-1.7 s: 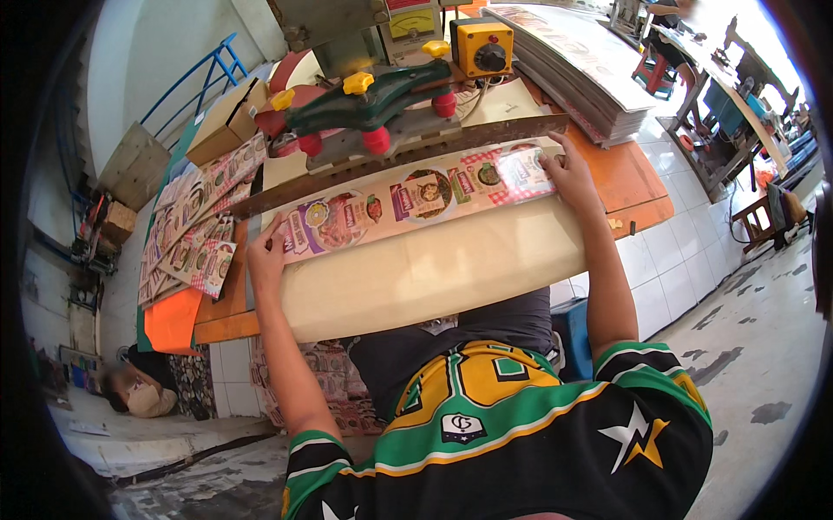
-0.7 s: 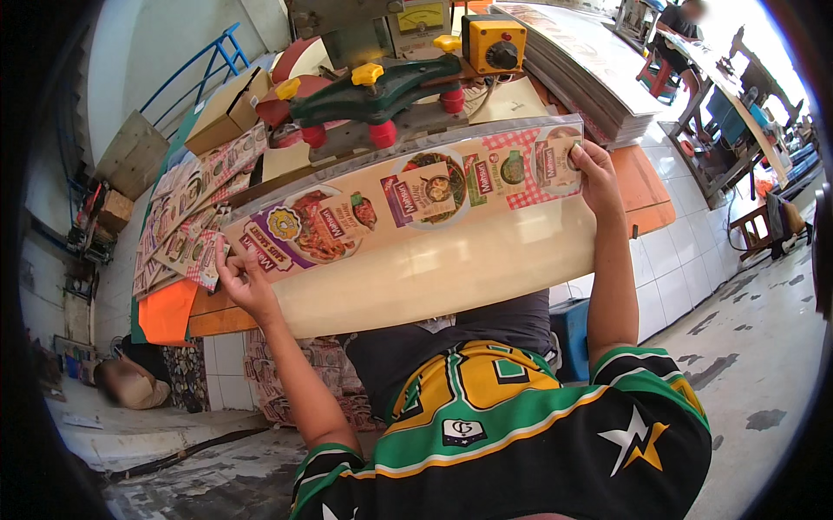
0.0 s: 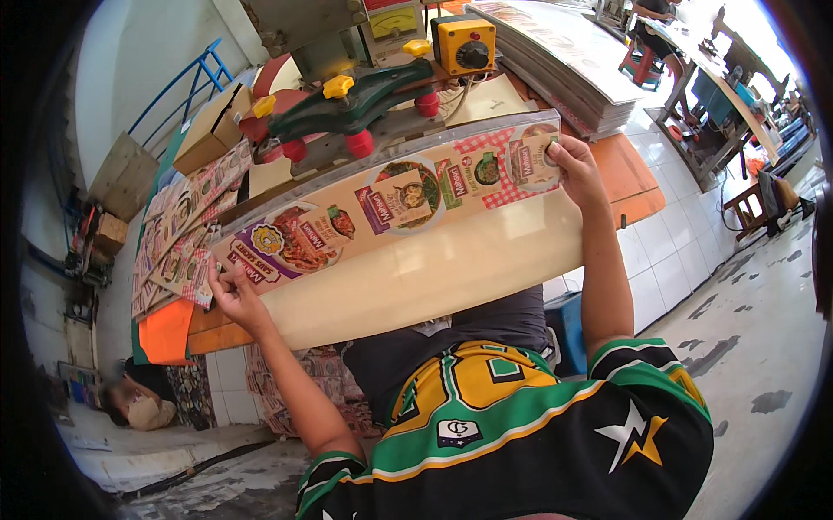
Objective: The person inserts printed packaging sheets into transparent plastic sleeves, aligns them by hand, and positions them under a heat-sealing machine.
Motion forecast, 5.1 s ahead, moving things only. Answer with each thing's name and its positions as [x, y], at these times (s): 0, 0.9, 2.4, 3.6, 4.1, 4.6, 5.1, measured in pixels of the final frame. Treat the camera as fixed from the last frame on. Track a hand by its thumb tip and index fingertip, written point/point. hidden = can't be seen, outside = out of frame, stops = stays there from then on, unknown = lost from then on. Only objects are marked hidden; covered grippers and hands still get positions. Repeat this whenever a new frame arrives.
printed packaging sheet in clear sleeve: [391, 204] [432, 251] [450, 288] [493, 270] [614, 242] [578, 202] [512, 225]
left hand: [238, 265]/[212, 256] [278, 365]/[276, 349] [428, 183]/[422, 185] [157, 338]/[167, 339] [145, 417]/[149, 418] [158, 400]/[167, 398] [249, 437]/[249, 406]
right hand: [554, 145]/[536, 141] [557, 142]/[534, 138] [473, 230]/[474, 233] [668, 149]/[645, 135] [726, 168]/[717, 153] [708, 177]/[700, 163] [667, 171]/[654, 159]

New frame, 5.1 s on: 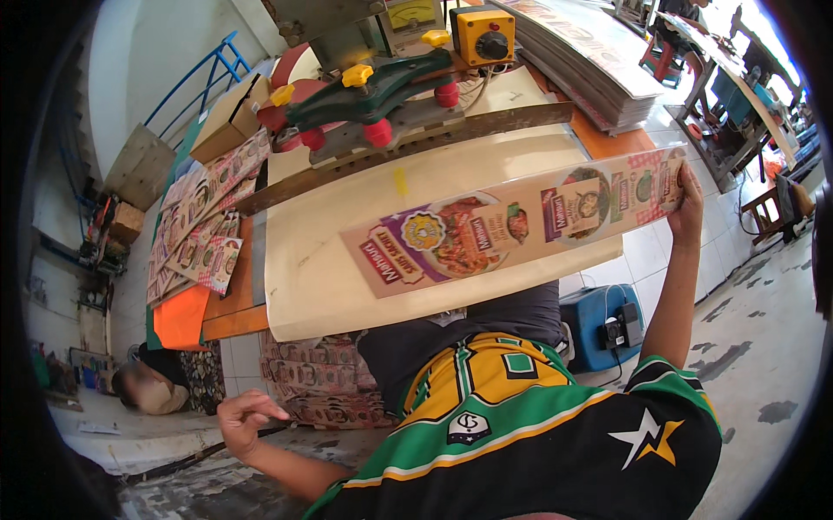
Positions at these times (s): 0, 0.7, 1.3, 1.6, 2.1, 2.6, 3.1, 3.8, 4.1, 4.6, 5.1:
printed packaging sheet in clear sleeve: [531, 218] [350, 292] [211, 212] [184, 174] [198, 198] stops
printed packaging sheet in clear sleeve: hidden hidden hidden hidden hidden [573, 34] [573, 34] [573, 34] [573, 34] [582, 43] [589, 43]
left hand: [261, 424]/[262, 393] [345, 335]/[335, 306] [180, 239]/[188, 236] [158, 195]/[172, 197] [177, 199]/[189, 204] [256, 256]/[266, 260] [307, 278]/[313, 284] [311, 276]/[314, 283] [306, 279]/[310, 285] stops
right hand: [686, 170]/[674, 157] [524, 237]/[499, 215] [530, 214]/[523, 218] [532, 212]/[525, 217] [529, 215]/[522, 218] [560, 182]/[549, 187] [659, 73]/[673, 71] [657, 77]/[663, 85] [653, 75]/[660, 84] [649, 80]/[653, 95] [659, 76]/[663, 85]

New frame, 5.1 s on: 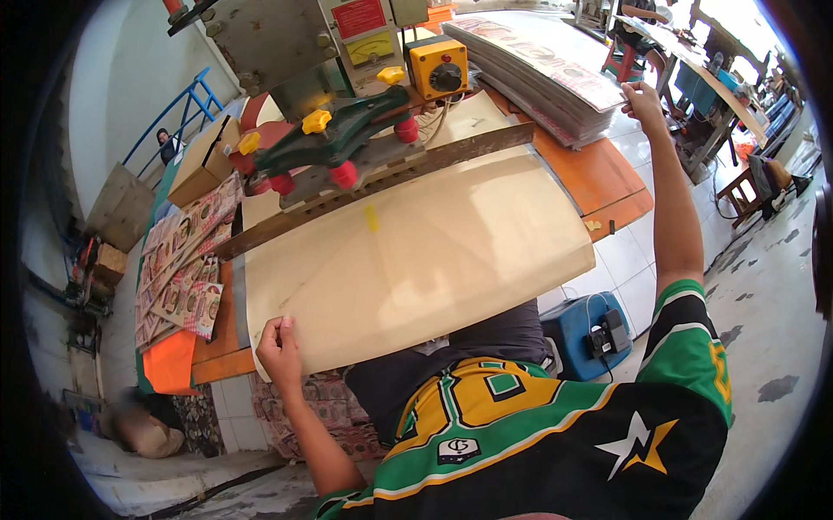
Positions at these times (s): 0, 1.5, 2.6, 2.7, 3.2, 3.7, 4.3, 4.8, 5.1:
printed packaging sheet in clear sleeve: [547, 57] [556, 43] [561, 68] [561, 66] [632, 73] [592, 95] [440, 244] [408, 253] [408, 259]
left hand: [285, 319]/[292, 324] [284, 319]/[291, 325] [288, 317]/[292, 324] [288, 317]/[293, 324] [286, 317]/[292, 324] [278, 320]/[294, 321] [253, 318]/[257, 308] [227, 302]/[236, 291] [226, 301]/[234, 300]
right hand: [619, 81]/[624, 89] [605, 73]/[605, 68] [646, 118]/[629, 123] [643, 116]/[632, 118] [700, 162]/[695, 151] [711, 195]/[703, 179] [598, 173]/[576, 158] [551, 166]/[527, 157] [536, 166]/[522, 164]

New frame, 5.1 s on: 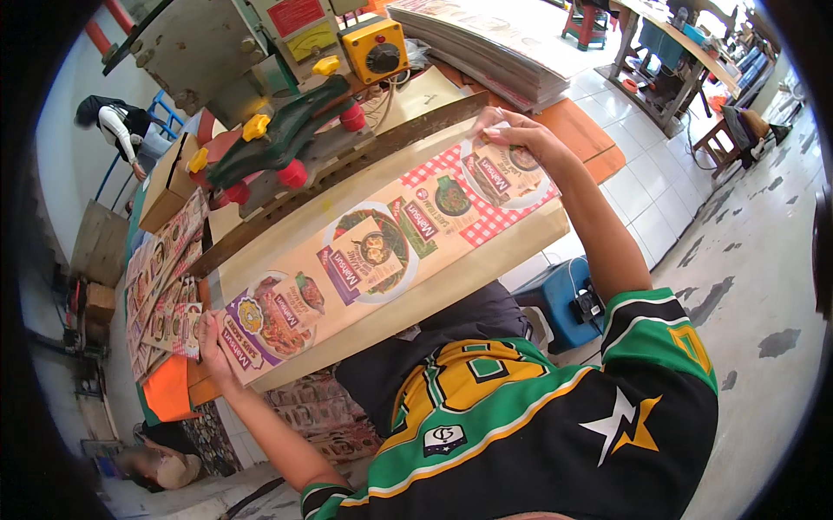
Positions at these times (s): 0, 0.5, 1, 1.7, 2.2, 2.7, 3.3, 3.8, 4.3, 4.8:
printed packaging sheet in clear sleeve: [377, 247] [359, 247] [363, 245] [350, 225] [346, 215] [351, 212] [349, 210] [347, 214] stops
left hand: [206, 318]/[214, 316] [200, 329]/[206, 323] [236, 331]/[234, 323] [236, 297]/[235, 281] [234, 288]/[234, 273] [235, 281]/[232, 268] [235, 281]/[233, 271] stops
right hand: [492, 133]/[478, 133] [489, 165]/[487, 160] [494, 183]/[499, 187] [473, 152]/[466, 145] [467, 148]/[466, 143] stops

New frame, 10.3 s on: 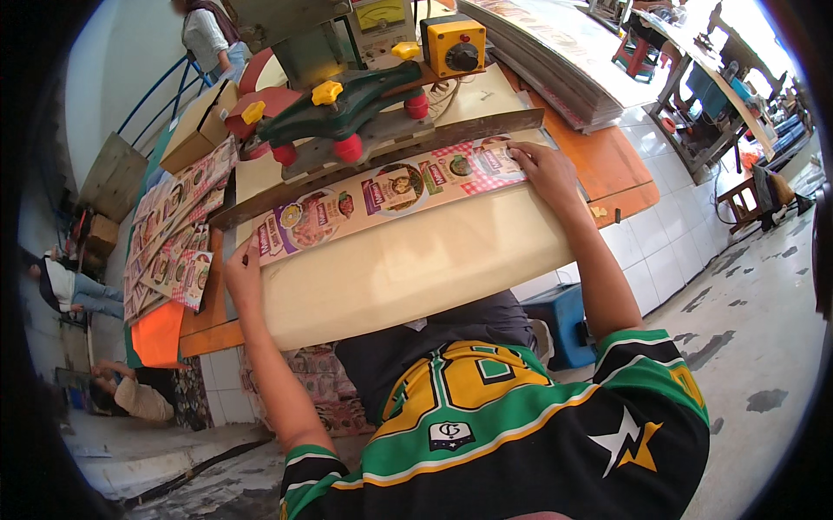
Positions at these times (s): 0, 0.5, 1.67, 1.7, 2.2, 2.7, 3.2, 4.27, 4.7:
left hand: [252, 241]/[252, 234] [261, 261]/[257, 248] stops

